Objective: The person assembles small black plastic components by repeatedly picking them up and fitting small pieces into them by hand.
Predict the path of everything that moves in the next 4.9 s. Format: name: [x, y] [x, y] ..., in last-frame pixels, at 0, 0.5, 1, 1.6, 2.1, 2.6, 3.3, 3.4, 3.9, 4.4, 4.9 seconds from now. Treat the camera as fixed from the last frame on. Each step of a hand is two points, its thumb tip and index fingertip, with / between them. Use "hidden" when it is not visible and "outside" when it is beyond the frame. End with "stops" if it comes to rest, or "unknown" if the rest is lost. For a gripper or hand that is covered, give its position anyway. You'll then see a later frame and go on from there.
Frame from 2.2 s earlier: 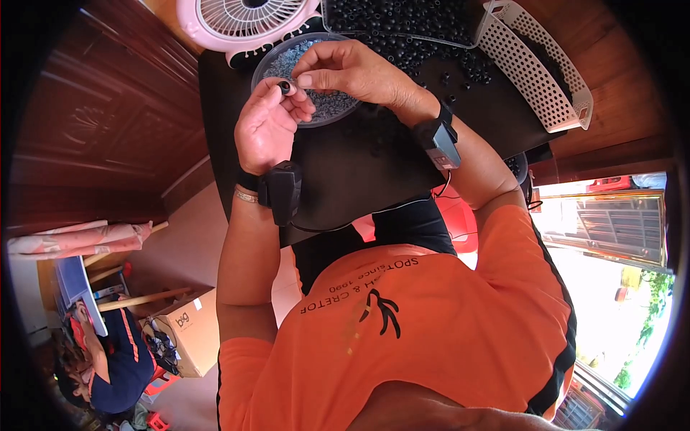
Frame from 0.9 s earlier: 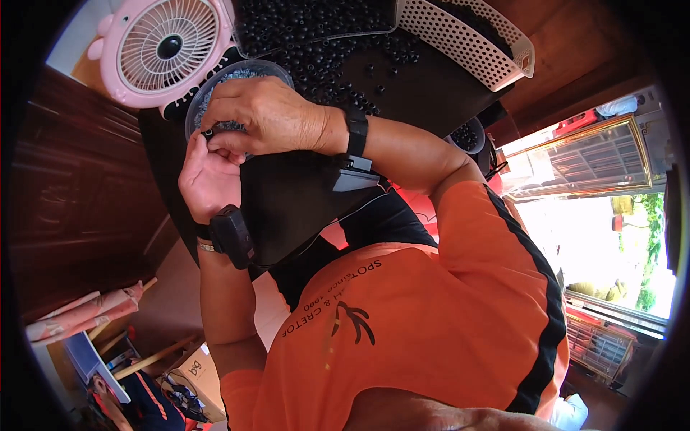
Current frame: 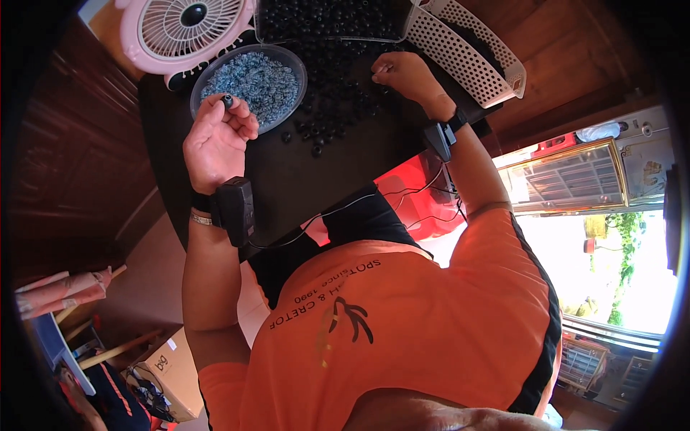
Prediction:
small black plastic shell: [227, 101] [231, 101] [250, 104] [256, 106] [259, 104] [260, 104] [261, 106] [260, 106] [245, 107] [253, 104] [253, 105]
left hand: [216, 104]/[231, 102] [219, 103]/[231, 101] [238, 105]/[251, 106] [241, 108]/[256, 104] [246, 105]/[259, 102] [247, 106]/[260, 104] [249, 105]/[262, 105] [247, 106]/[261, 106] [232, 105]/[246, 97] [240, 107]/[251, 101] [245, 109]/[257, 98]
right hand: [376, 78]/[377, 72] [378, 71]/[376, 66] [345, 64]/[342, 59] [280, 101]/[266, 95] [274, 91]/[261, 88] [274, 95]/[263, 92] [272, 98]/[262, 95] [268, 100]/[258, 97] [250, 119]/[239, 98] [257, 119]/[245, 92] [261, 119]/[251, 91]

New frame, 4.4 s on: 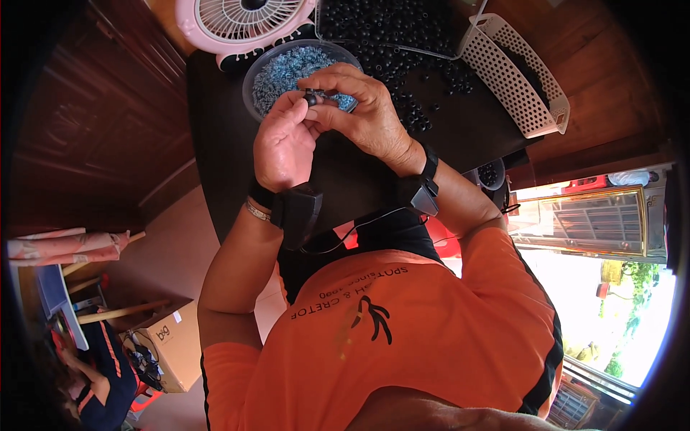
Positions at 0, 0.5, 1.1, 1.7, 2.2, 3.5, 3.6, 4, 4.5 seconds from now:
left hand: [296, 100]/[309, 96] [301, 103]/[315, 94] [305, 100]/[320, 99] [295, 101]/[310, 97] [300, 102]/[317, 100] [303, 105]/[311, 109] [303, 104]/[311, 109] [287, 97]/[299, 96] [265, 91]/[275, 89]
right hand: [312, 115]/[304, 86] [316, 115]/[311, 86] [323, 100]/[313, 89] [315, 114]/[312, 90] [319, 104]/[313, 94] [320, 119]/[315, 101] [320, 118]/[314, 101] [506, 23]/[517, 10] [366, 131]/[362, 122]

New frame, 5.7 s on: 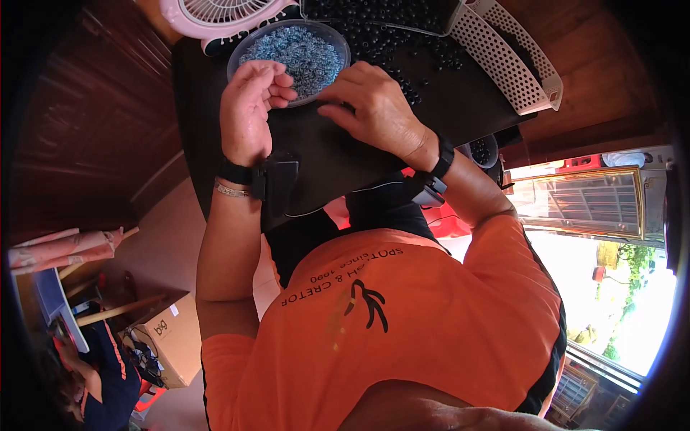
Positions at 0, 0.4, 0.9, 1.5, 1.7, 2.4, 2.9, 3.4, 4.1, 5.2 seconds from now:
small black plastic shell: hidden [302, 75] [293, 81] [293, 83] [286, 82] [289, 83] [289, 82] [289, 84] [291, 79] [269, 74]
left hand: [266, 70]/[278, 67] [291, 77]/[300, 76] [283, 76]/[296, 82] [295, 86]/[289, 85] [289, 84]/[282, 82] [290, 87]/[284, 82] [290, 87]/[284, 81] [290, 89]/[283, 82] [291, 83]/[286, 82] [271, 75]/[273, 78]
right hand: [331, 110]/[331, 101] [308, 85]/[307, 69] [301, 90]/[299, 77] [303, 80]/[292, 74] [297, 83]/[288, 77] [300, 87]/[290, 79] [301, 88]/[290, 78] [300, 87]/[292, 80] [302, 81]/[297, 76] [279, 66]/[287, 80]

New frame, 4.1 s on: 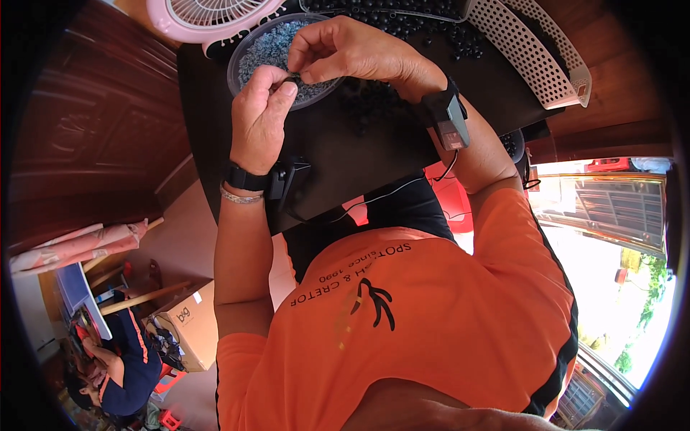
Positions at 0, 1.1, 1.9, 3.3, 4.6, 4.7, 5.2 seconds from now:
small black plastic shell: [293, 80] [269, 77] [236, 77] [272, 73] [276, 77] [279, 77] [283, 79]
small black plastic cap: hidden hidden hidden hidden [295, 57] [292, 60] [281, 70]
left hand: [292, 85]/[289, 83] [271, 78]/[273, 81] [225, 77]/[239, 78] [267, 74]/[279, 74] [264, 77]/[277, 78] [266, 77]/[281, 77] [271, 78]/[290, 77]
right hand: [303, 82]/[299, 76] [277, 69]/[289, 80] [307, 35]/[302, 40] [280, 69]/[280, 71] [295, 44]/[295, 42] [292, 45]/[293, 43] [282, 58]/[282, 51]

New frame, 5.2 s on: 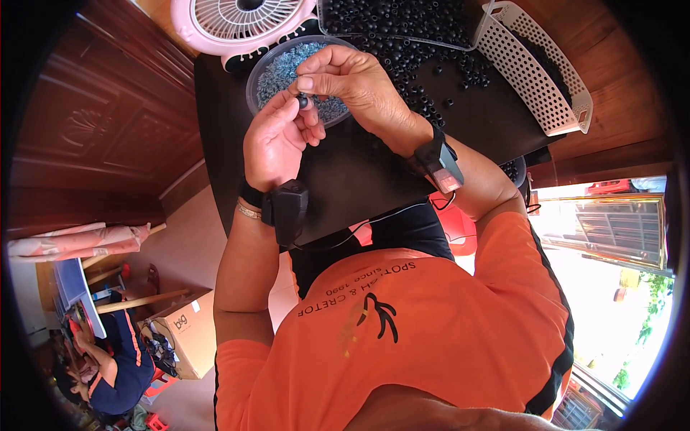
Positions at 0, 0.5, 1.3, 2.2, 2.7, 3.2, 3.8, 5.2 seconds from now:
left hand: [290, 99]/[308, 99] [287, 102]/[308, 100] [278, 97]/[293, 103] [283, 105]/[292, 110] [284, 99]/[296, 99] [275, 106]/[299, 96] [206, 95]/[218, 85] [251, 96]/[274, 93]
right hand: [303, 81]/[303, 73] [301, 90]/[298, 83] [298, 96]/[296, 88] [303, 115]/[301, 100] [301, 112]/[298, 93] [300, 119]/[298, 102] outside [291, 98]/[284, 90]

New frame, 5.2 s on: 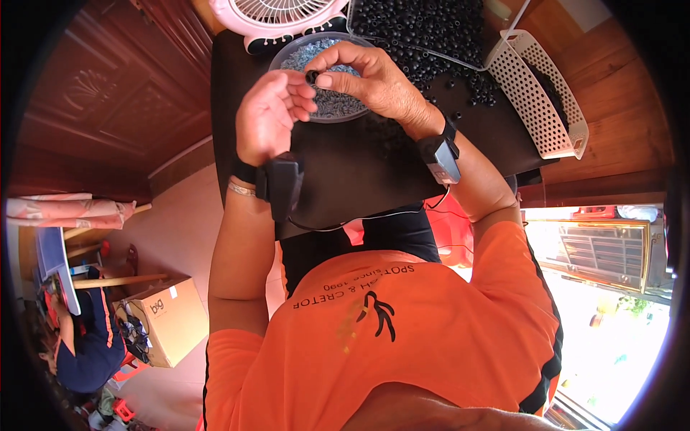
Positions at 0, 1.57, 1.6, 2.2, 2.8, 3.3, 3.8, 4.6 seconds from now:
small black plastic shell: [312, 78] [282, 76] [281, 77] [282, 78] [300, 80] [312, 84] [337, 97] [325, 92]
left hand: [277, 76]/[299, 78] [271, 76]/[288, 81] [269, 76]/[286, 81] [270, 75]/[285, 84] [288, 80]/[303, 84] [307, 83]/[316, 81] [336, 102]/[334, 97] [324, 93]/[327, 92]
right hand: [318, 85]/[312, 76] [348, 80]/[348, 75] [348, 80]/[348, 74] [344, 83]/[347, 79] [346, 59]/[340, 53] [331, 69]/[330, 59] [327, 72]/[325, 77] [325, 81]/[326, 89]

